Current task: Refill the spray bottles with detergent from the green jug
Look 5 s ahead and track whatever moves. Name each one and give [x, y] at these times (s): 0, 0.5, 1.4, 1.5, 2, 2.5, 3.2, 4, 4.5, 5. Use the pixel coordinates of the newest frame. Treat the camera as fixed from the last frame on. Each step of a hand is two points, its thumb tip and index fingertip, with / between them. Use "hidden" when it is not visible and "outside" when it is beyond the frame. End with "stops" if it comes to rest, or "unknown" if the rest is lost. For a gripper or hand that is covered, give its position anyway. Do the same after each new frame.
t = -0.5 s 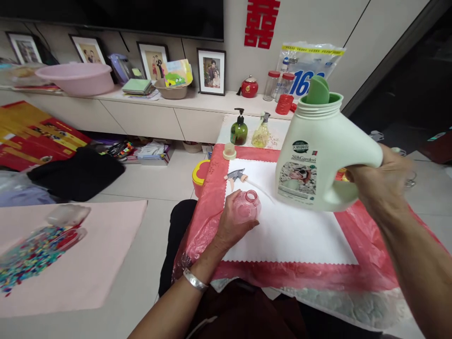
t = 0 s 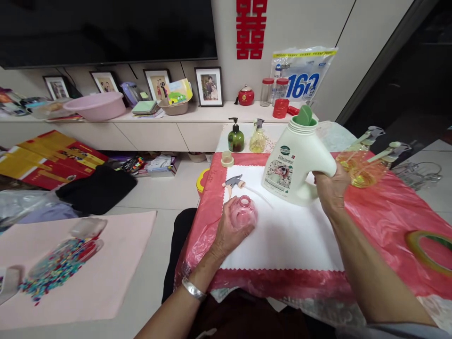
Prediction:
clear pink spray bottle: [243, 213] [243, 213] [244, 213] [244, 213] [245, 212] [243, 213] [244, 215] [244, 217] [245, 221] [246, 222]
grey and peach trigger spray head: [234, 182] [234, 182] [293, 131] [310, 130] [261, 181] [253, 193] [246, 196] [243, 197] stops
right hand: [314, 169]/[317, 167] [264, 188]/[262, 184] [280, 144]/[279, 143] [288, 148]/[291, 151] [255, 188]/[253, 188] [250, 200]/[243, 194] [249, 204]/[243, 196] [252, 203]/[241, 200] [246, 205]/[246, 200] [250, 202]/[245, 205]

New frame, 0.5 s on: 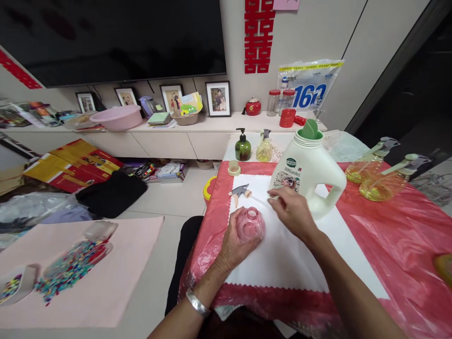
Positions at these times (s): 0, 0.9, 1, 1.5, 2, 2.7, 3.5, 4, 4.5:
clear pink spray bottle: [250, 224] [252, 224] [251, 224] [252, 223] [251, 224] [251, 226] [251, 229] [253, 233] [254, 234]
grey and peach trigger spray head: [240, 191] [301, 145] [319, 145] [269, 193] [260, 205] [254, 208] [251, 208] stops
right hand: [272, 198]/[270, 194] [289, 158]/[288, 155] [297, 162]/[300, 165] [264, 200]/[261, 199] [258, 212]/[251, 204] [257, 215]/[251, 206] [260, 215]/[249, 211] [253, 216]/[254, 210] [258, 214]/[253, 216]

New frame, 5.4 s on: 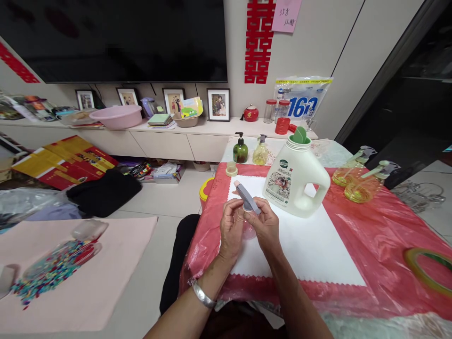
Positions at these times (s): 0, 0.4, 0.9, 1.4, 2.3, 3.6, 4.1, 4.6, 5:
clear pink spray bottle: [248, 227] [248, 227] [247, 227] [246, 227] [246, 227] [245, 224] [249, 231] [280, 240] [389, 229]
grey and peach trigger spray head: [246, 198] [247, 198] [247, 199] [247, 200] [248, 199] [250, 198] [255, 203] [304, 222] [441, 214]
left hand: [242, 208]/[242, 203] [244, 208]/[241, 206] [241, 209]/[243, 207] [241, 209]/[242, 206] [242, 208]/[242, 206] [244, 238]/[239, 208] [250, 246]/[242, 211] unknown

